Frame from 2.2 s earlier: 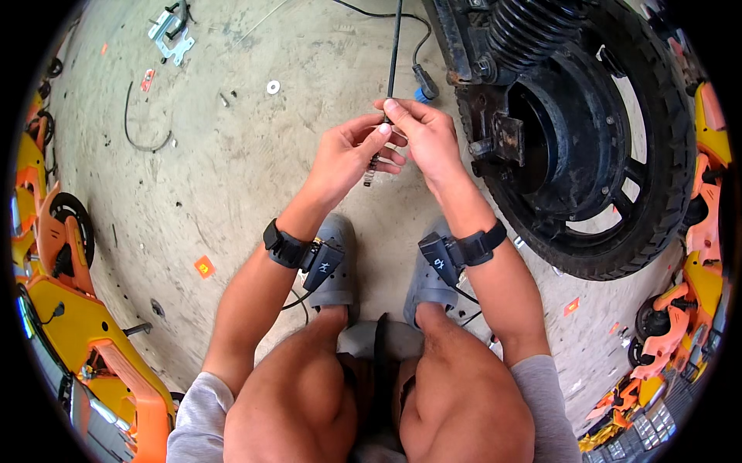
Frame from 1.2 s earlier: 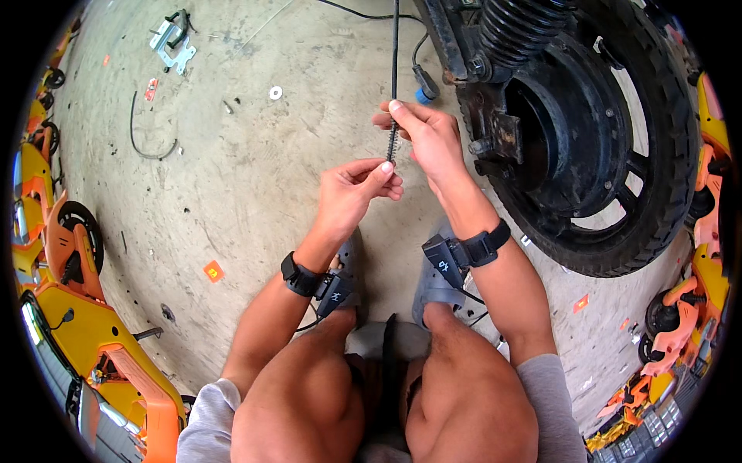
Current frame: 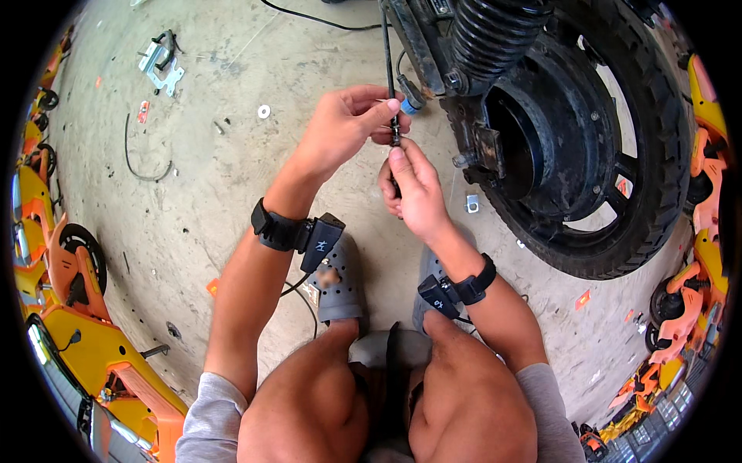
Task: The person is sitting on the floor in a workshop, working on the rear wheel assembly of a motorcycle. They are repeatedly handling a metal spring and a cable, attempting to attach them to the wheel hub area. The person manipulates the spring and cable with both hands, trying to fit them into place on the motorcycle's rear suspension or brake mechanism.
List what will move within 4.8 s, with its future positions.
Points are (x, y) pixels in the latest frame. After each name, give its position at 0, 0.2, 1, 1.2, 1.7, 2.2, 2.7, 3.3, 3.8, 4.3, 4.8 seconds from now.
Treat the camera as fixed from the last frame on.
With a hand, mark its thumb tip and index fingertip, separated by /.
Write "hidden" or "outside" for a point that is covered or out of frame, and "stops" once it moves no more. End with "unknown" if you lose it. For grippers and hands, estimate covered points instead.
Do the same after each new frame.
black brake cable: (390, 69) (383, 71) (364, 89) (366, 89) (363, 87) (363, 89) (358, 83) (348, 81) (348, 81) (359, 79) (358, 79)
metal coil spring: (397, 183) (393, 198) (380, 240) (382, 241) (367, 231) (368, 225) (370, 212) (366, 210) (365, 215) (375, 222) (365, 212)
left hand: (396, 101)/(401, 102) (391, 101)/(394, 105) (364, 114)/(382, 113) (368, 158)/(387, 161) (372, 165)/(384, 169) (373, 166)/(384, 167) (364, 166)/(376, 162) (352, 166)/(368, 168) (352, 163)/(369, 163) (362, 167)/(386, 170) (365, 164)/(379, 167)
right hand: (396, 149)/(375, 155) (394, 153)/(375, 156) (373, 186)/(361, 209) (376, 184)/(361, 207) (371, 196)/(364, 181) (373, 210)/(363, 205) (376, 212)/(367, 200) (374, 209)/(363, 200) (363, 202)/(348, 206) (372, 183)/(356, 191) (374, 180)/(363, 184)

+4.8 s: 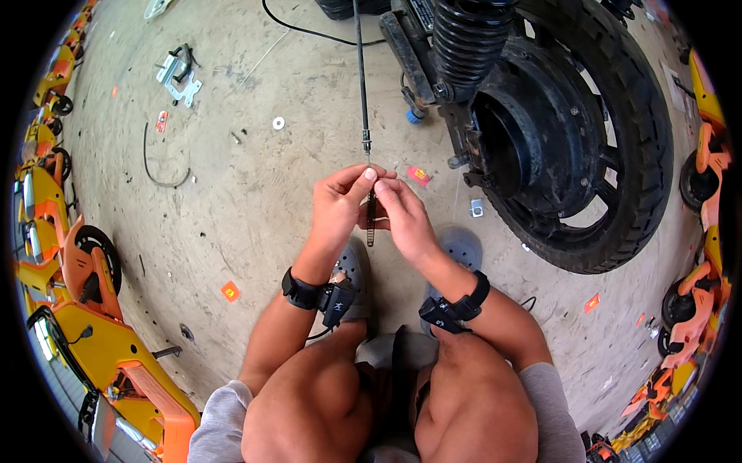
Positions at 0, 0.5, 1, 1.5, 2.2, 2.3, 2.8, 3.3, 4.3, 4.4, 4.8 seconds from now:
black brake cable: (363, 93) (363, 91) (371, 90) (378, 95) (369, 93) (371, 92) (367, 94) (365, 95) (362, 85) stops
metal coil spring: (371, 215) (379, 214) (388, 213) (384, 209) (383, 197) (387, 196) (382, 190) (383, 193) (399, 190) (403, 190) (401, 195)
left hand: (371, 171)/(384, 173) (370, 173)/(381, 170) (379, 157)/(393, 160) (389, 158)/(398, 161) (372, 157)/(388, 165) (376, 157)/(392, 163) (366, 154)/(387, 158) (366, 154)/(382, 160) (365, 157)/(378, 157) (362, 156)/(375, 156) (354, 151)/(366, 151)
right hand: (380, 185)/(369, 189) (381, 184)/(368, 192) (385, 179)/(375, 182) (395, 190)/(379, 177) (390, 186)/(381, 192) (399, 193)/(383, 199) (398, 208)/(385, 210) (396, 220)/(386, 209) (400, 197)/(408, 180) (398, 198)/(409, 185) (390, 205)/(414, 209)

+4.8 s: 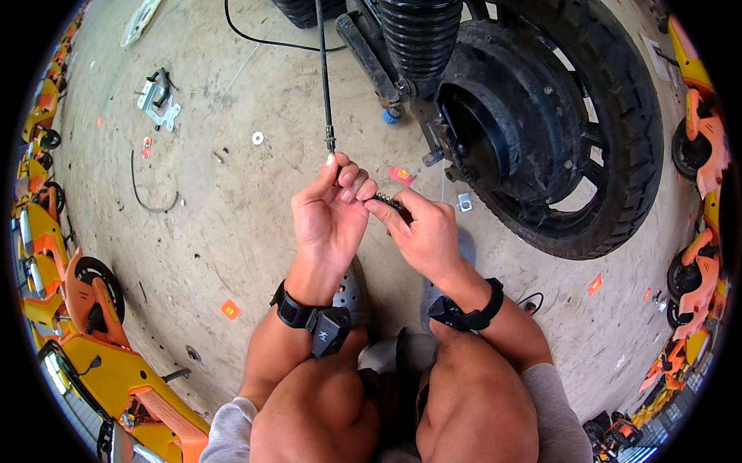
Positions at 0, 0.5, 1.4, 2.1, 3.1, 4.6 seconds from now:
black brake cable: (326, 90) (321, 91) (333, 94) (348, 94) (371, 108) (410, 92)
metal coil spring: (381, 199) (376, 199) (380, 199) (379, 188) (383, 160) (417, 128)
right hand: (372, 210)/(397, 211) (393, 216)/(396, 200) (389, 213)/(397, 211) (400, 216)/(402, 219) (411, 204)/(407, 214) (435, 168)/(420, 180)

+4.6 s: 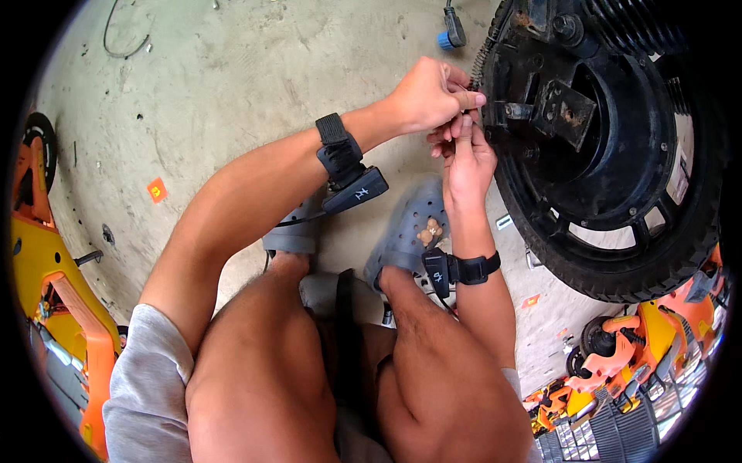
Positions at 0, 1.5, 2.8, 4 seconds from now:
black brake cable: (492, 32) (495, 58) (520, 21) (519, 32)
metal coil spring: (478, 69) (489, 91) stops
left hand: (479, 100)/(469, 112) (500, 108)/(496, 122) (500, 107)/(499, 122) (502, 107)/(505, 119)
right hand: (468, 118)/(444, 121) (490, 139)/(484, 157) (490, 154)/(492, 152) (491, 160)/(500, 156)

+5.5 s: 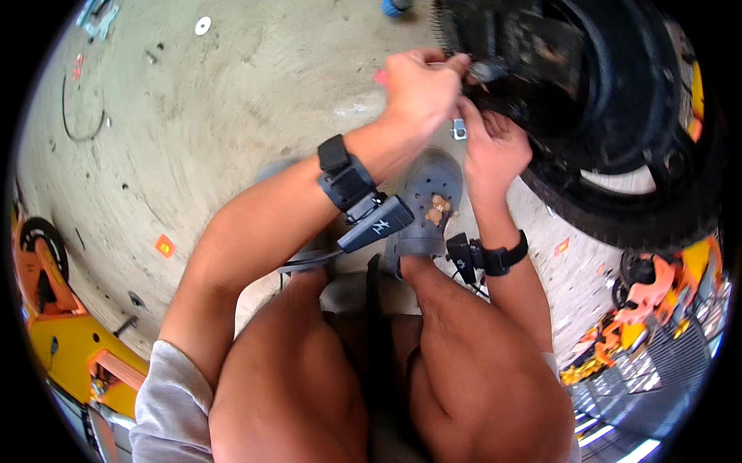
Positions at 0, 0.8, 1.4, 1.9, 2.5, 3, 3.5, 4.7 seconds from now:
black brake cable: (454, 75) outside outside outside outside outside outside outside
metal coil spring: (441, 32) (409, 35) (406, 35) (407, 40) (404, 34) (361, 22) (323, 65) (359, 140)
left hand: (461, 59)/(462, 68) (414, 55)/(415, 52) (408, 49)/(416, 55) (409, 50)/(415, 49) (412, 47)/(412, 53) (371, 74)/(369, 85) (315, 94)/(323, 96) outside
right hand: (460, 101)/(467, 98) (445, 93)/(460, 82) (439, 93)/(456, 86) (446, 95)/(460, 84) (443, 93)/(456, 83) (423, 137)/(417, 120) (336, 6)/(303, 16) (357, 96)/(343, 134)

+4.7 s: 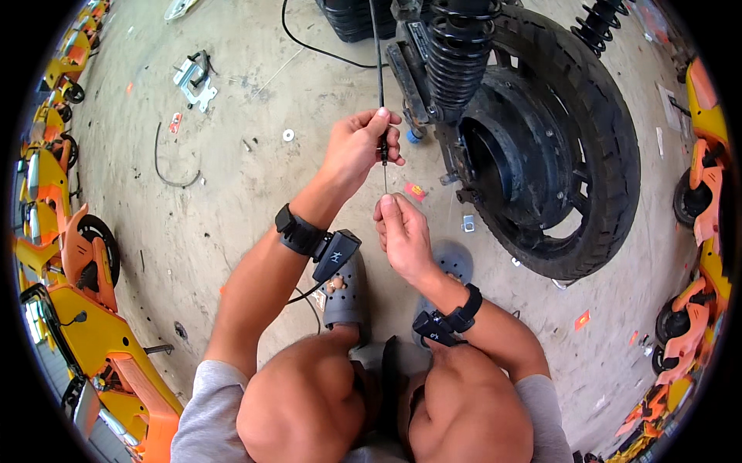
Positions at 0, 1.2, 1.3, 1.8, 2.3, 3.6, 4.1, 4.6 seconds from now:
black brake cable: (380, 83) (376, 95) (376, 95) (371, 91) (370, 90) (366, 84) (361, 85) (361, 100)
metal coil spring: (388, 226) (392, 241) (388, 228) (388, 227) (376, 224) (374, 228) (368, 230) (368, 238)
left hand: (384, 110)/(399, 124) (380, 163)/(392, 181) (378, 162)/(391, 182) (373, 162)/(387, 180) (367, 162)/(382, 176) (358, 162)/(373, 175) (354, 162)/(370, 178) (356, 172)/(371, 188)
right hand: (387, 199)/(379, 222) (390, 226)/(376, 203) (389, 213)/(377, 189) (392, 223)/(384, 213) (389, 247)/(377, 213) (385, 159)/(366, 154) (366, 139)/(344, 153) (396, 174)/(371, 177)

